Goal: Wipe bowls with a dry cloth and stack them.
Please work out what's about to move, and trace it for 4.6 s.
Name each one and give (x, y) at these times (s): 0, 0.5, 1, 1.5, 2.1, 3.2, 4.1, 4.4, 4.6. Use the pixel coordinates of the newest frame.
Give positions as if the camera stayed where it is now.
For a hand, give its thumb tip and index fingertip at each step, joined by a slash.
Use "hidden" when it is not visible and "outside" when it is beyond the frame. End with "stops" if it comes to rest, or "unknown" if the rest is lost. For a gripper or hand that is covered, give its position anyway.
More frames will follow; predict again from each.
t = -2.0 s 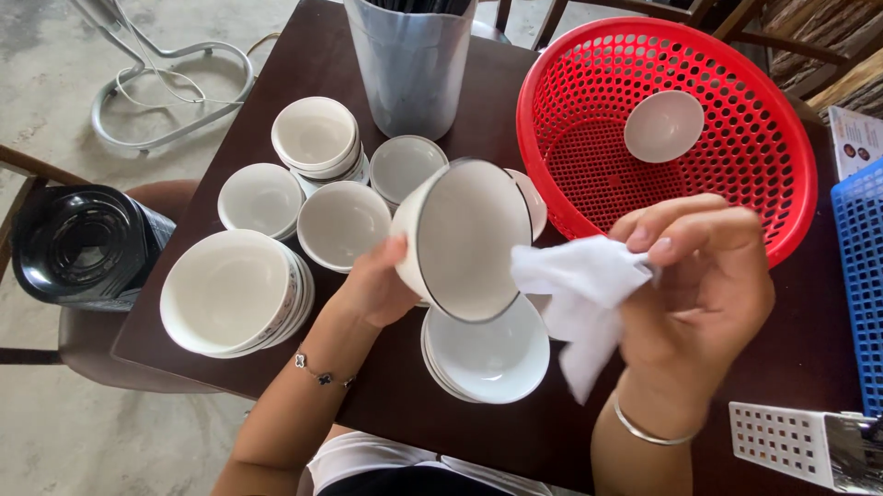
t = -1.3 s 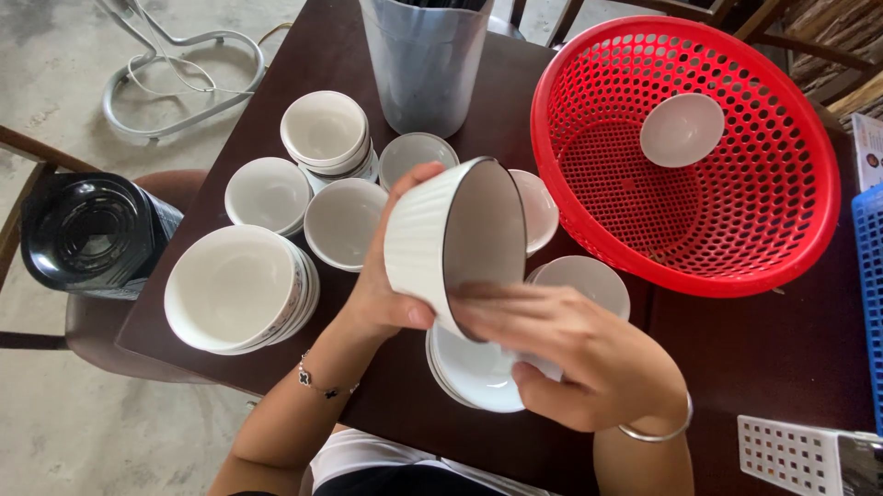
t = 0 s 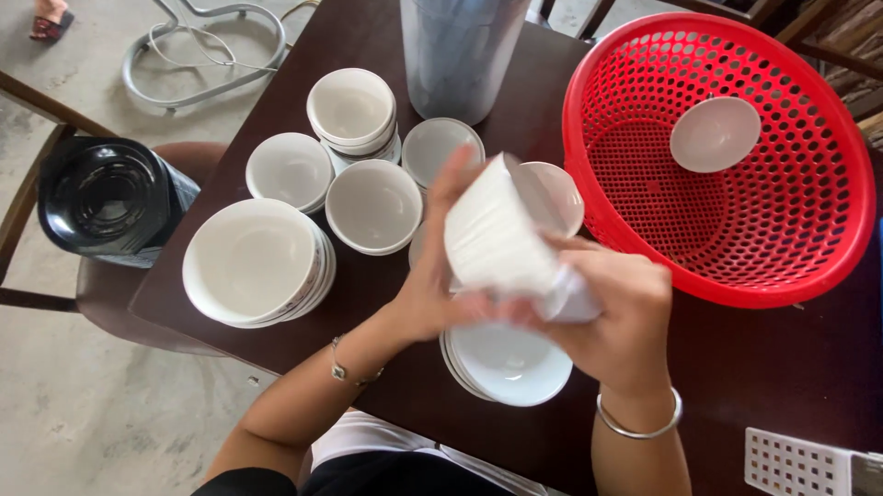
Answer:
ribbed white bowl with dark rim: (499, 231) (486, 237) (447, 227) (452, 304) (482, 263) (453, 225) (453, 264) (590, 403) (807, 437)
white cloth: (567, 295) (571, 291) (541, 283) (583, 305) (633, 260) (435, 257) (576, 324) (668, 449) outside
left hand: (474, 286)/(475, 168) (502, 347)/(451, 179) (393, 232)/(468, 172) (422, 327)/(458, 245) (386, 250)/(460, 232) (385, 185)/(457, 200) (386, 191)/(463, 194) (482, 319)/(551, 267) (493, 292)/(523, 256)
right hand: (501, 303)/(541, 286) (515, 299)/(518, 265) (480, 310)/(499, 276) (538, 337)/(542, 317) (604, 316)/(572, 246) (431, 328)/(410, 297) (537, 317)/(575, 261) outside/(552, 451) (625, 492)/(664, 479)

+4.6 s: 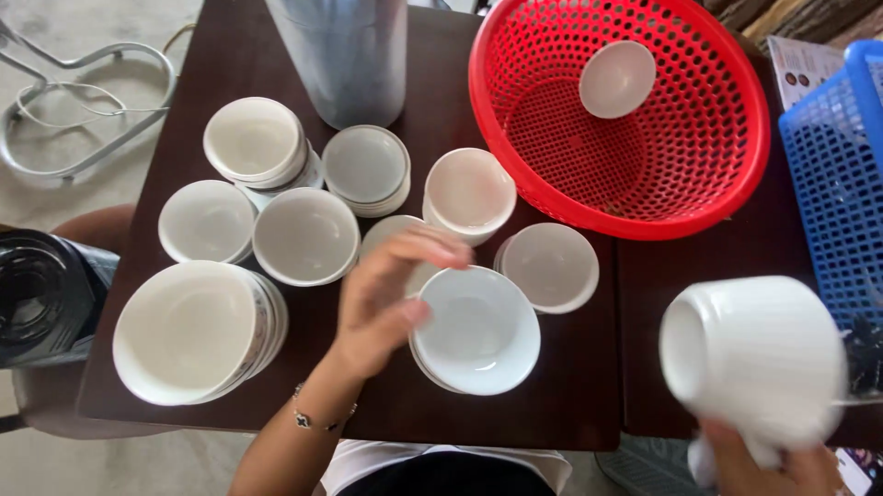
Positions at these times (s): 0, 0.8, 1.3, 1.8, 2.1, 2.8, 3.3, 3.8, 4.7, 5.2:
ribbed white bowl with dark rim: (752, 358) (667, 304) stops
small white bowl: (617, 79) (617, 79) (607, 99) (572, 148) (444, 227) (435, 272) (439, 262) (443, 277) (450, 252) (403, 210)
white cloth: (717, 457) (705, 253) (597, 180) (621, 169) (525, 275) (424, 314) (443, 269) (447, 278) (552, 237) (532, 273)
left hand: (428, 309)/(449, 265) (419, 264)/(427, 250) (417, 252)/(415, 225) (433, 241)/(420, 198) (425, 262)/(419, 152) (451, 356)/(388, 210) (459, 337)/(419, 228) (448, 358)/(404, 215) (401, 267)/(427, 240) (330, 236)/(378, 204)
right hand: (618, 448)/(650, 424) (660, 201)/(666, 190) (568, 150)/(582, 147) (595, 153)/(588, 132) (503, 254)/(503, 230) (495, 445)/(441, 320) (438, 360)/(450, 283) (432, 358)/(433, 246) (503, 251)/(508, 214) (491, 286)/(490, 236)

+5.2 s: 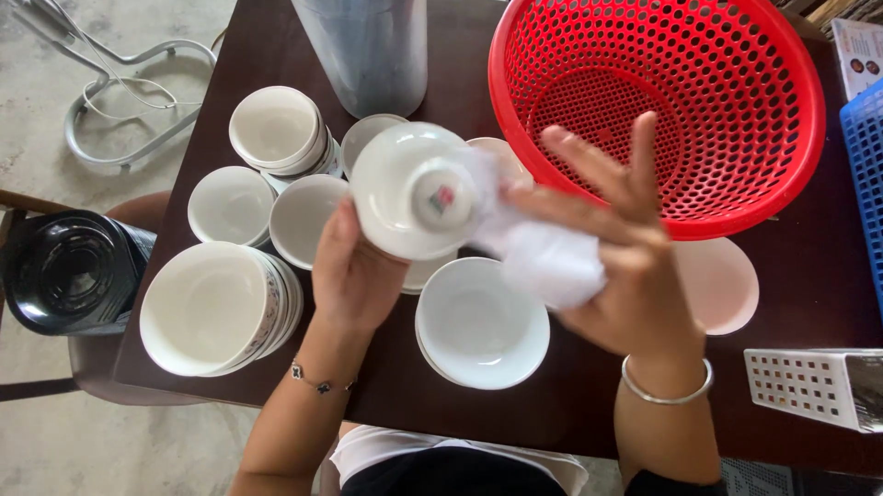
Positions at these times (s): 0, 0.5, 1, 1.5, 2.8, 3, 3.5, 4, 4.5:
small white bowl: (417, 190) (519, 255) (553, 241) stops
white cloth: (541, 251) (631, 264) (645, 332) outside outside outside outside stops
left hand: (342, 213)/(392, 183) (424, 237)/(449, 182) (451, 259)/(475, 218) (491, 300)/(526, 261) (355, 367)/(377, 330) (373, 371)/(389, 326) (334, 448)/(322, 406) outside unknown
right hand: (502, 269)/(503, 217) (543, 323)/(561, 262) (603, 322)/(608, 300) outside outside outside (819, 441)/(838, 433) outside unknown

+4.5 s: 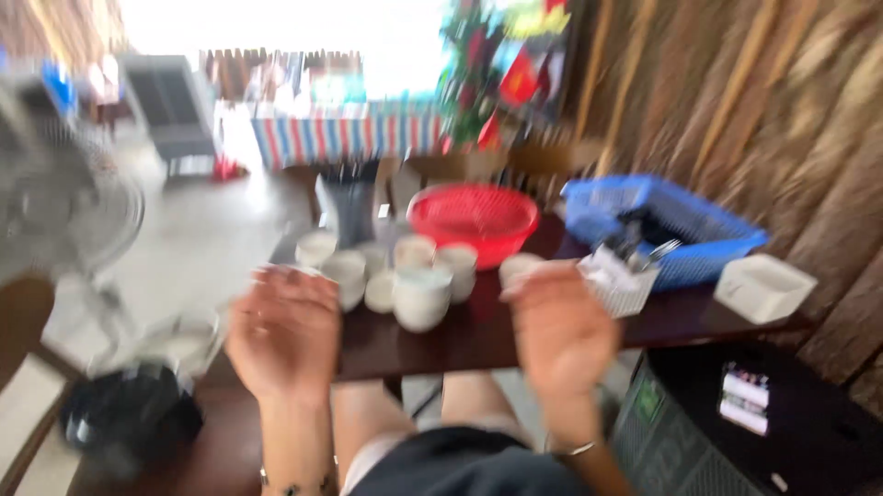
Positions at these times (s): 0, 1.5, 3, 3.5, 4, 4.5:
left hand: (252, 290)/(260, 278) (268, 291)/(361, 208) (275, 260)/(328, 113) (314, 241)/(336, 136) (344, 237)/(375, 182) (355, 275)/(351, 195)
right hand: (612, 303)/(579, 267) (643, 314)/(547, 225) (683, 245)/(664, 133) (660, 245)/(629, 144) (629, 239)/(597, 160) (644, 259)/(616, 174)

